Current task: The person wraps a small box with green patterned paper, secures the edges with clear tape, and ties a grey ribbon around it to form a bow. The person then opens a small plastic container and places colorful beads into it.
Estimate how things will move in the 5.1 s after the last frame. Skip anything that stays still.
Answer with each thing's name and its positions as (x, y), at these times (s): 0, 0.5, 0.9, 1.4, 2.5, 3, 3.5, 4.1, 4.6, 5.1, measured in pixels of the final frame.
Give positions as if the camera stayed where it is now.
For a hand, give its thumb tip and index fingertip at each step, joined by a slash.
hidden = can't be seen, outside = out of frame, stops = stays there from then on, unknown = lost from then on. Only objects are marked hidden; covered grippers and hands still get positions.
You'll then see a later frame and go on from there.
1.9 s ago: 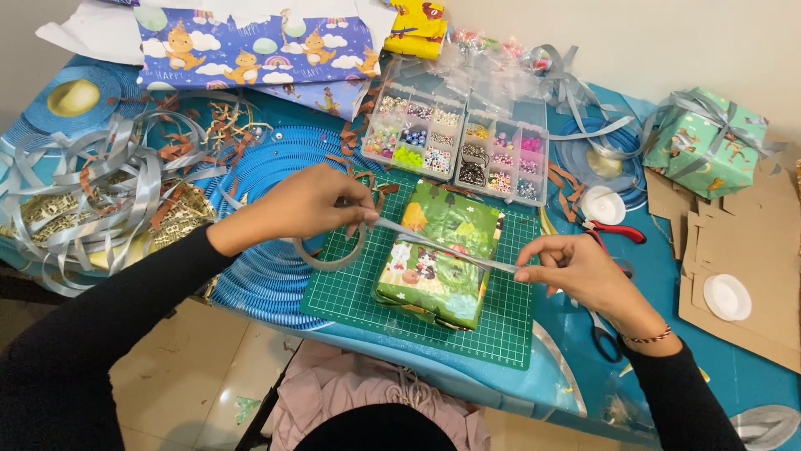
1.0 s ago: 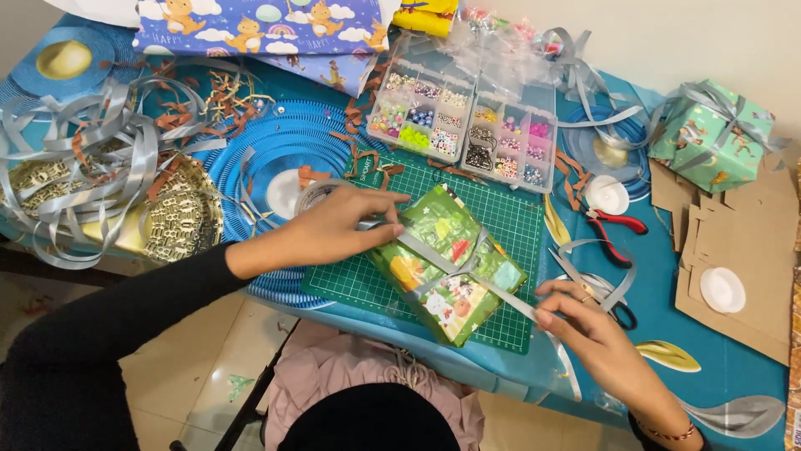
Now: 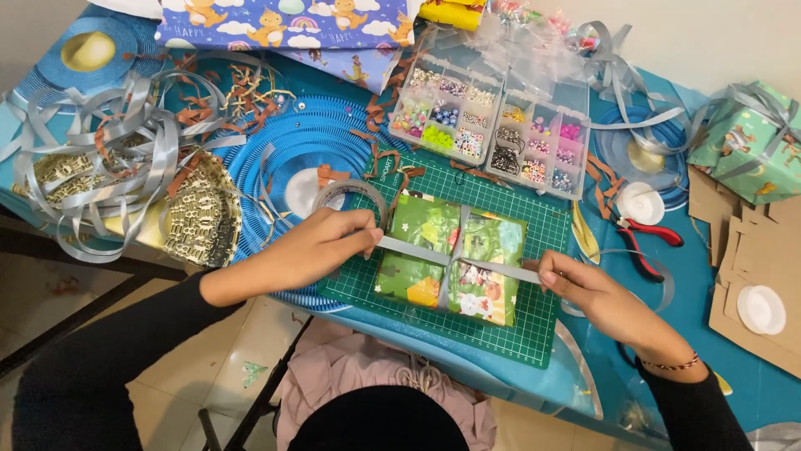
box wrapped in green patterned paper: (452, 259) (452, 259) (452, 260) (459, 270) (462, 279) (477, 290) stops
grey satin ribbon: (453, 259) (455, 261) (456, 261) (447, 288) (469, 276) (478, 271) (476, 282) (482, 295) (559, 221) (648, 257)
left hand: (379, 232)/(363, 256) (378, 226)/(363, 244) (378, 234)/(380, 247) (385, 231)/(386, 238) (384, 270)/(416, 259) (352, 232)/(357, 231) (329, 218)/(346, 214) (320, 134)/(345, 144) (593, 197)/(600, 175) (798, 217)/(777, 184)
right hand: (542, 273)/(553, 294) (537, 276)/(549, 295) (521, 273)/(518, 280) (521, 306)/(516, 295) (536, 328)/(509, 314) (551, 315)/(526, 303) (595, 299)/(575, 291) (735, 275)/(697, 233) (735, 174)/(741, 134) (620, 228)/(645, 253)

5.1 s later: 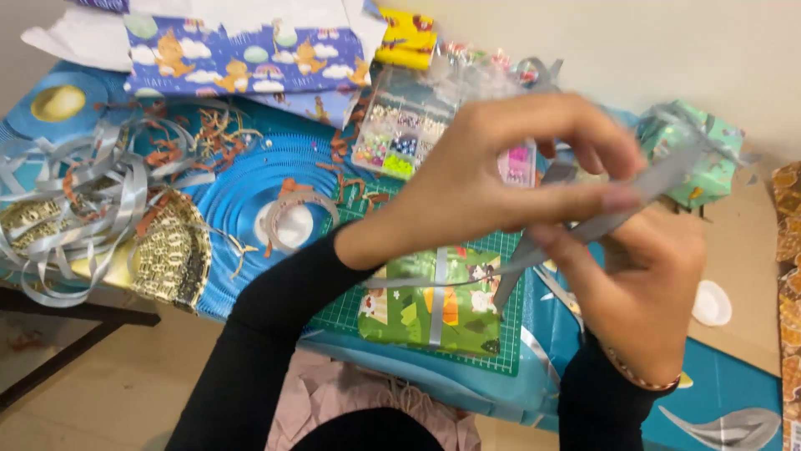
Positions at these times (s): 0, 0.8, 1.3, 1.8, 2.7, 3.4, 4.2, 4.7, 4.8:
grey satin ribbon: (551, 244) (535, 235) (535, 235) (532, 242) (512, 202) (439, 288) (441, 302) (439, 282) (438, 281)
left hand: (621, 195)/(618, 174) (519, 232)/(498, 240) (508, 281)/(520, 285) (523, 257)/(543, 225) (494, 214)/(525, 190) (258, 272)/(265, 261) (366, 280)/(355, 275) (376, 261)/(369, 274) (393, 262)/(394, 278)
right hand: (536, 225)/(561, 245) (557, 219)/(583, 213) (561, 204)/(567, 210) (560, 220)/(564, 220) (559, 193)/(551, 198) (578, 281)/(574, 274) (502, 327)/(518, 335) (492, 307)/(511, 332) (485, 307)/(496, 321)

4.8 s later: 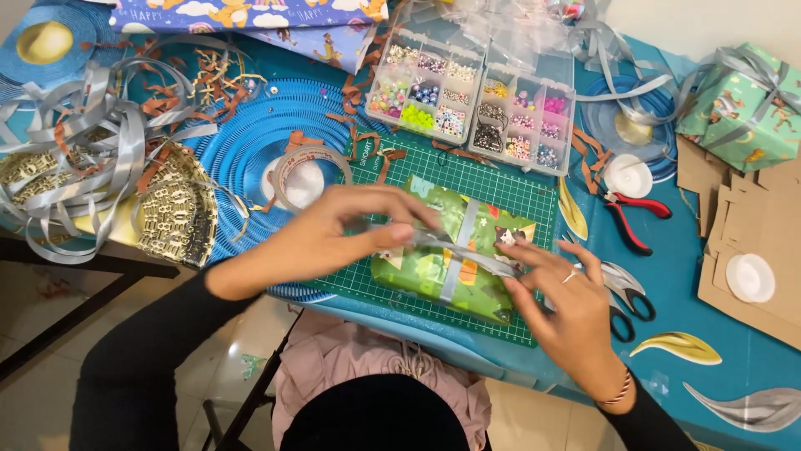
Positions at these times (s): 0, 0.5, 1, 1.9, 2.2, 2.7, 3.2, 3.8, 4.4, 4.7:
grey satin ribbon: (459, 251) (468, 245) (465, 243) (467, 247) (470, 245) (480, 224) (477, 238) (472, 243) stops
left hand: (411, 230)/(411, 248) (469, 205)/(479, 219) (463, 204)/(467, 221) (451, 236)/(453, 244) (452, 251)/(466, 246) (453, 230)/(482, 219) (461, 248)/(458, 202) (459, 228)/(463, 204) (474, 231)/(473, 212) (472, 230)/(474, 202)
right hand: (510, 279)/(520, 294) (535, 239)/(526, 257) (507, 269)/(505, 272) (506, 249)/(498, 247) (494, 257)/(482, 245) (513, 243)/(488, 219) (486, 238)/(477, 229) (483, 252)/(474, 248) (487, 264)/(475, 250) (489, 251)/(480, 249)

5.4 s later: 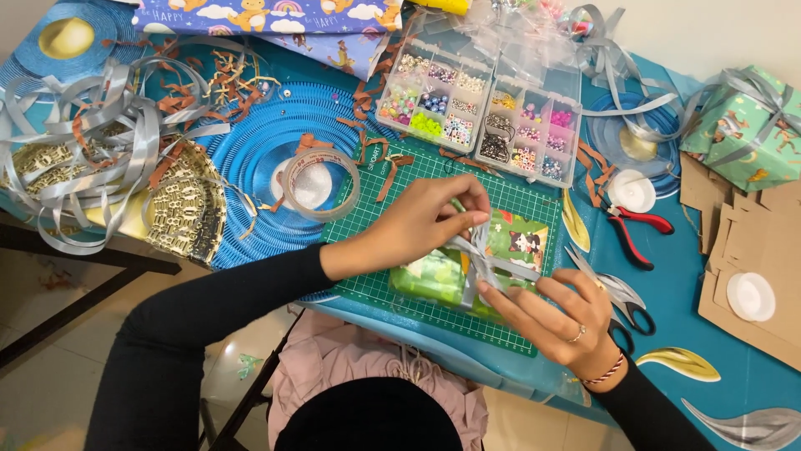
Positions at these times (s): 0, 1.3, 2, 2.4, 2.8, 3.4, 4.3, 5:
box wrapped in green patterned paper: (469, 263) (469, 263) (472, 253) (463, 258) (460, 257) (459, 268) outside (767, 73)
grey satin ribbon: (478, 259) (473, 245) (468, 255) (468, 255) (468, 255) (466, 268) outside (768, 25)
left hand: (486, 219)/(487, 211) (488, 177)/(472, 192) (400, 212)/(414, 169) (402, 238)/(406, 188) (380, 221)/(397, 177) (391, 231)/(404, 187) (395, 248)/(397, 240) (416, 157)/(399, 123)
right hand: (488, 285)/(485, 287) (435, 332)/(446, 331) (546, 288)/(570, 238) (554, 279)/(543, 231) (580, 271)/(559, 222) (522, 341)/(567, 240) (784, 128)/outside (513, 127)/(503, 128)

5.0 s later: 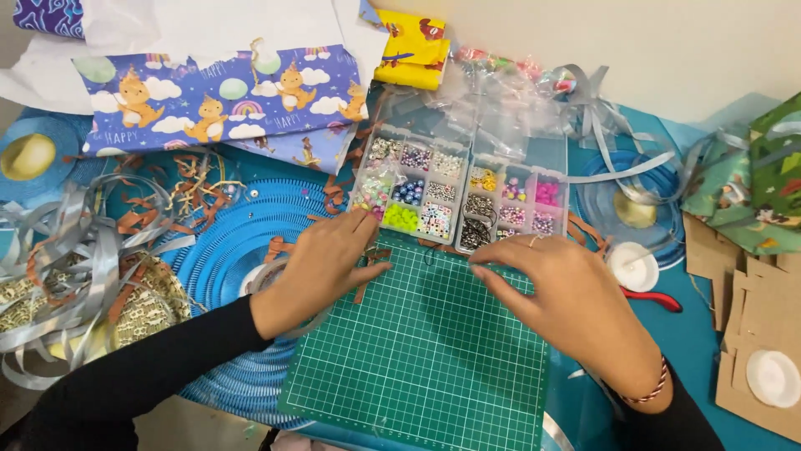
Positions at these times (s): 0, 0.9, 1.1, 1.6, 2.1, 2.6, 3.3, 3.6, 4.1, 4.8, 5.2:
small clear plastic bag: hidden (392, 218) (429, 271) (450, 288) (441, 290) (441, 296) (441, 298) (441, 308) (451, 312) (450, 324) (389, 258)
left hand: (389, 266)/(370, 235) (396, 255)/(386, 200) (425, 288)/(426, 248) (456, 313)/(463, 269) (454, 314)/(457, 266) (452, 322)/(456, 281) (449, 321)/(454, 283) (450, 324)/(449, 310) (451, 322)/(456, 310) (455, 343)/(460, 329) (400, 272)/(403, 255)
right hand: (482, 269)/(473, 261) (408, 236)/(408, 232) (437, 290)/(434, 290) (526, 319)/(475, 299) (465, 327)/(450, 290) (461, 328)/(442, 299) (446, 316)/(438, 312) (443, 330)/(443, 327) (456, 333)/(448, 320) (385, 188)/(384, 185) (369, 188)/(368, 180)

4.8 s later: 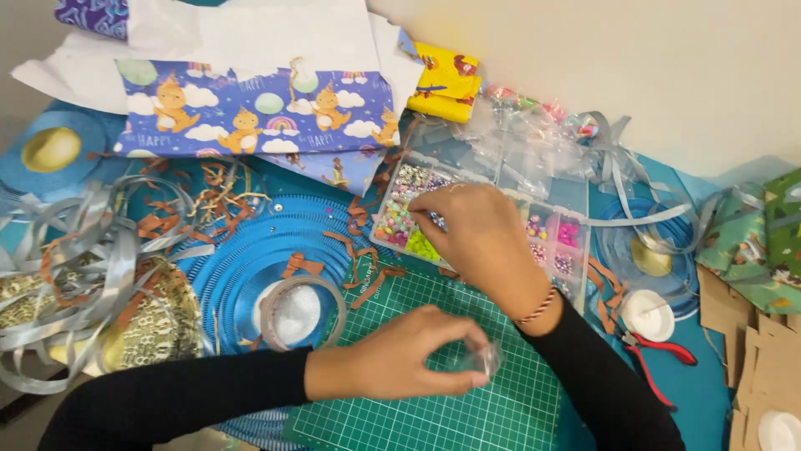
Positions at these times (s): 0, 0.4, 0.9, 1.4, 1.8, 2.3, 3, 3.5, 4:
small clear plastic bag: (479, 358) (416, 285) (398, 273) (404, 295) (401, 289) (404, 289) (401, 332) (395, 271) (401, 293)
pinch of pastel beads: hidden hidden (425, 224) (424, 287) (429, 299) hidden hidden hidden hidden
left hand: (486, 380)/(489, 364) (428, 300)/(430, 283) (413, 282)/(414, 270) (410, 316)/(425, 278) (409, 307)/(426, 271) (410, 308)/(423, 276) (403, 352)/(426, 327) (409, 286)/(414, 260) (407, 315)/(420, 281)
right hand: (414, 213)/(412, 209) (393, 210)/(393, 202) (425, 232)/(416, 219) (442, 304)/(412, 270) (452, 307)/(426, 284) (434, 297)/(427, 280) (395, 220)/(398, 225) (414, 227)/(411, 217) (417, 227)/(413, 222)

